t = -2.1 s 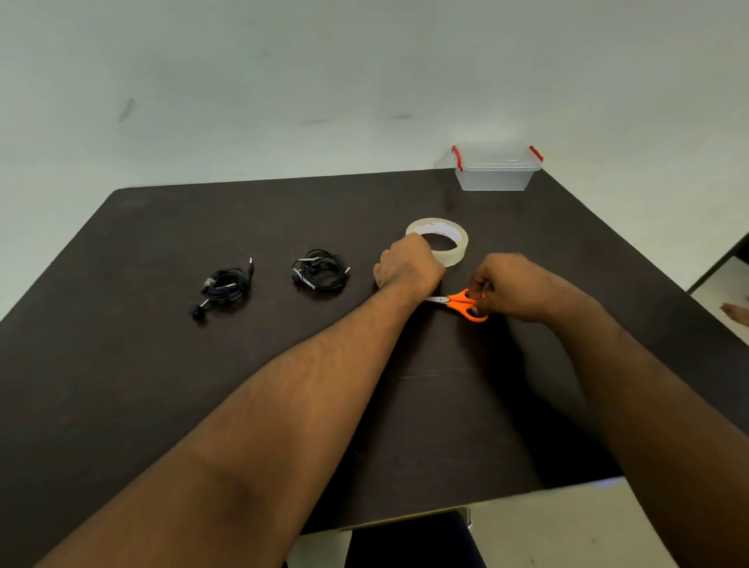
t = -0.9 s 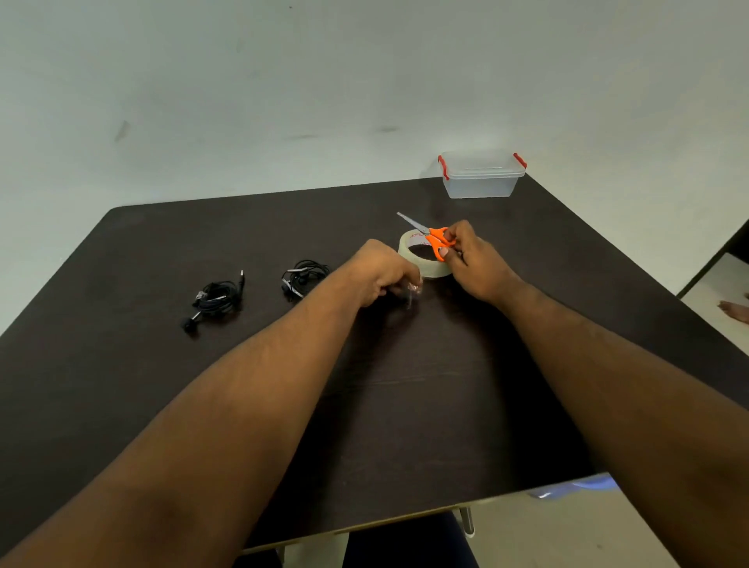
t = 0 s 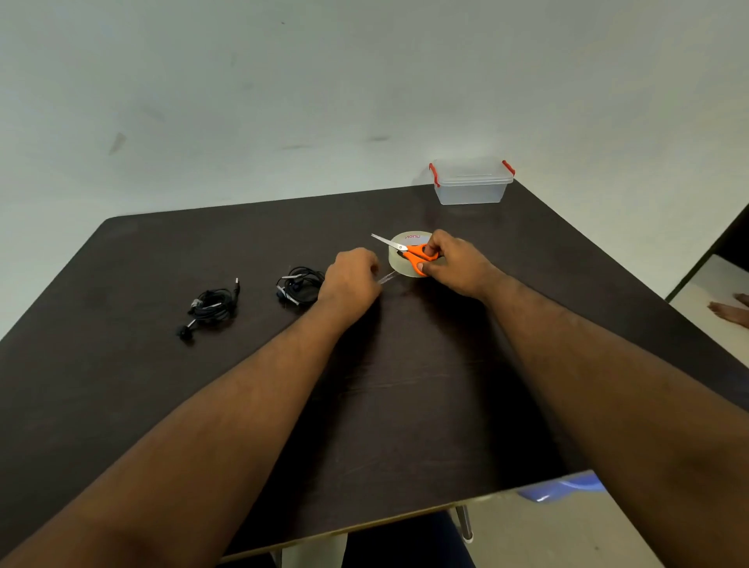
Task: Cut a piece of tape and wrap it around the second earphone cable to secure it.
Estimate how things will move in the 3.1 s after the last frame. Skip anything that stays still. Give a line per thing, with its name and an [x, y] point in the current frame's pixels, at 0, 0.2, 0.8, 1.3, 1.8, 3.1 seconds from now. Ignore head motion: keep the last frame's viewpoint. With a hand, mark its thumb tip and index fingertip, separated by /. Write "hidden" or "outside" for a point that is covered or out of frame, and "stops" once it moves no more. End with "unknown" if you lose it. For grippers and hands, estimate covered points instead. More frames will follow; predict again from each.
orange-handled scissors: [410, 252] [410, 251] [410, 252] [409, 253] [409, 254] [410, 224]
piece of clear tape: [387, 278] [387, 277] [383, 284] [388, 286] [391, 285] [369, 277]
left hand: [371, 282]/[378, 274] [371, 288]/[377, 273] [362, 300]/[355, 285] [386, 308]/[371, 291] [386, 294]/[374, 292] [352, 286]/[347, 285]
right hand: [420, 265]/[429, 256] [421, 263]/[430, 254] [423, 263]/[431, 254] [423, 263]/[430, 252] [422, 265]/[429, 254] [429, 231]/[428, 221]

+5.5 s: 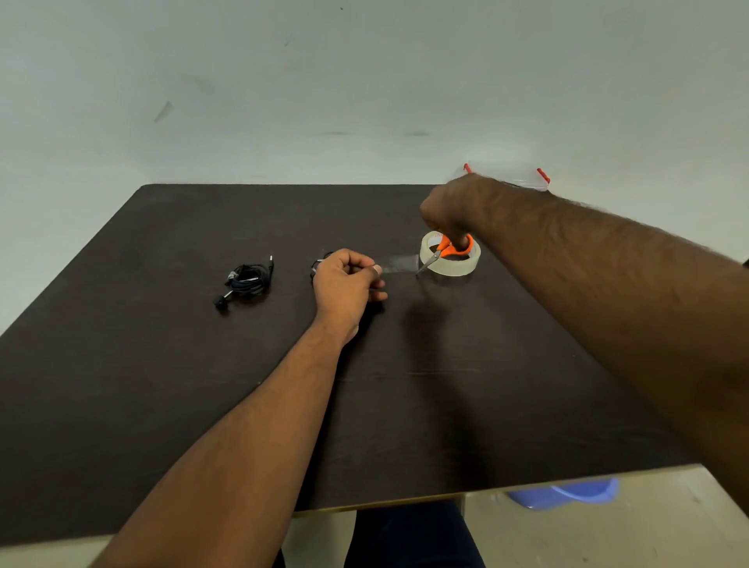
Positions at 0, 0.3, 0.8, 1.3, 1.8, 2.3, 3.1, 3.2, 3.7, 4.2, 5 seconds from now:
orange-handled scissors: [442, 251] [456, 279] [441, 281] stops
piece of clear tape: [398, 265] [398, 266] [405, 271] [394, 254] [366, 245] [344, 276] [360, 261] [355, 261] [352, 255] [347, 253] [339, 257]
coiled black earphones: [317, 267] [317, 267] [317, 267] [317, 267] [317, 267] [317, 267] [326, 236] [325, 232] [346, 242] [342, 238] [331, 246]
left hand: [376, 270]/[372, 267] [375, 268]/[371, 266] [382, 273]/[377, 270] [381, 280]/[368, 248] [338, 242]/[330, 237] [327, 251]/[323, 235] [322, 245]/[323, 250] [329, 243]/[329, 248] [346, 254]/[347, 241] [341, 252]/[342, 239] [334, 243]/[341, 238]
right hand: [450, 243]/[451, 238] [471, 273]/[483, 261] [441, 276]/[443, 265] [397, 254]/[401, 239] [372, 246]/[385, 238] [351, 273]/[352, 265] [367, 261]/[378, 253] [361, 260]/[372, 253] [355, 250]/[372, 241] [349, 244]/[367, 234] [369, 243]/[370, 228]

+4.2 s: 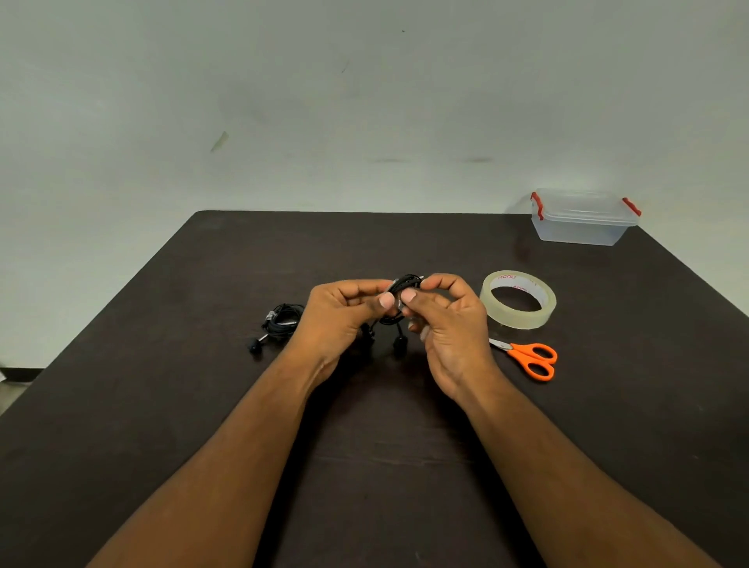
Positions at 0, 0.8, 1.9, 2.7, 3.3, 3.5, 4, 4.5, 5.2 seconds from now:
piece of clear tape: [398, 302] [388, 306] hidden [406, 304] [397, 321] [400, 325] hidden hidden [416, 309]
coiled black earphones: [397, 301] [384, 310] [417, 322] [401, 325] [396, 340] [399, 344] [385, 343] [401, 350] [408, 332]
left hand: [391, 300]/[393, 284] [384, 291]/[392, 284] [406, 304]/[413, 280] [395, 303]/[401, 324] [395, 316]/[401, 306] [402, 320]/[409, 310] [394, 308]/[391, 320] [400, 332]/[408, 324] [404, 302]/[413, 289]
right hand: [402, 293]/[423, 283] [424, 291]/[426, 274] [413, 292]/[440, 267] [407, 310]/[405, 292] [404, 325]/[402, 319] [403, 326]/[405, 322] [389, 321]/[385, 318] [401, 331]/[411, 312] [417, 290]/[403, 310]

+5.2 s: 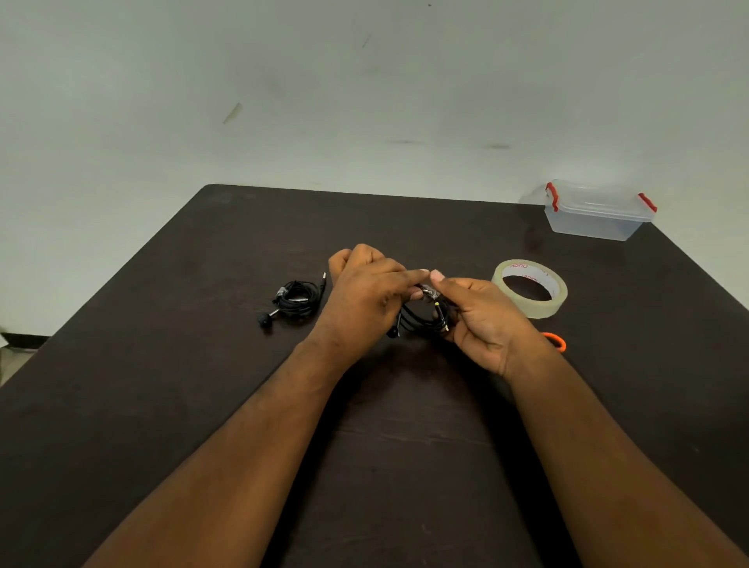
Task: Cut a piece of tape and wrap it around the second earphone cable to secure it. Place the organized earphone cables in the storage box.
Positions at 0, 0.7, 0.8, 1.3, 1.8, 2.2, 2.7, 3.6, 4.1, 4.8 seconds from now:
coiled black earphones: [420, 314] [417, 302] [403, 293] [419, 304] [411, 313] [411, 313] [411, 313] [411, 313] [411, 313] [405, 305]
clear plastic box with red latches: [597, 221] [597, 221] [597, 221] [597, 221] [597, 221] [594, 218] [458, 307] [403, 420] stops
clear plastic lid: [600, 199] [600, 199] [600, 199] [600, 199] [600, 199] [596, 195] [467, 278] [399, 300] [385, 235] [386, 261]
left hand: [418, 284]/[428, 271] [406, 267]/[416, 269] [408, 280]/[414, 276] [410, 315]/[413, 311] [496, 241]/[503, 222] [492, 253]/[499, 228] [414, 267]/[416, 272] [278, 280]/[313, 244] [339, 243]/[334, 258] [299, 310]/[297, 288]
right hand: [431, 273]/[416, 292] [418, 290]/[408, 299] [419, 288]/[410, 292] [408, 324]/[405, 289] [568, 233]/[569, 196] [601, 209]/[583, 191] [471, 324]/[464, 277] [498, 305]/[470, 291] [434, 234]/[437, 230] [413, 325]/[409, 315]

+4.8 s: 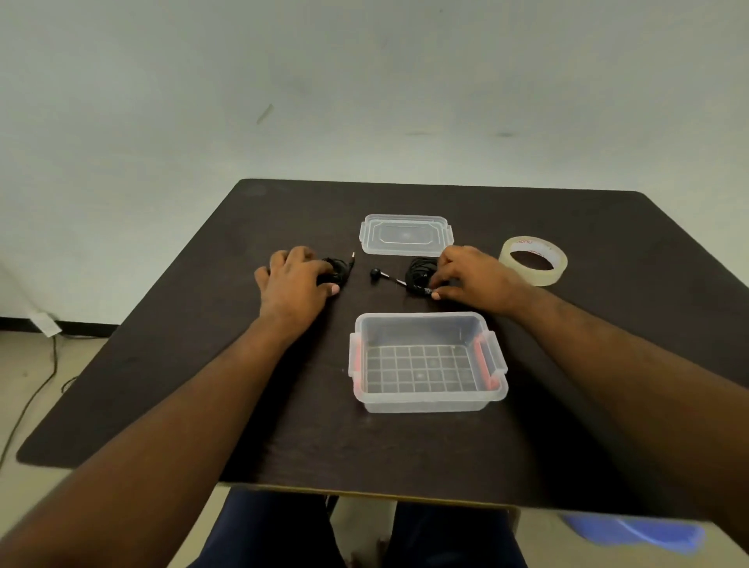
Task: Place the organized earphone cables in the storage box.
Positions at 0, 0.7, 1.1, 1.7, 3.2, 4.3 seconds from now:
coiled black earphones: [424, 276] [447, 273] [440, 368] [448, 368] [448, 368] [516, 297]
coiled black earphones: [331, 273] [417, 294] [405, 365] [396, 358] [396, 358] [462, 294]
clear plastic box with red latches: [426, 362] [426, 362] [426, 362] [426, 362] [425, 371] [492, 305]
clear plastic lid: [406, 234] [406, 234] [406, 234] [408, 237] [426, 349] [496, 282]
left hand: [334, 281]/[331, 264] [393, 303]/[402, 287] [397, 355]/[414, 353] [362, 253]/[371, 234] [384, 292]/[372, 338] [436, 257]/[419, 234]
right hand: [432, 292]/[428, 284] [475, 294]/[463, 287] [468, 375]/[455, 371] [445, 259]/[442, 242] [479, 305]/[470, 330] [516, 330]/[526, 273]

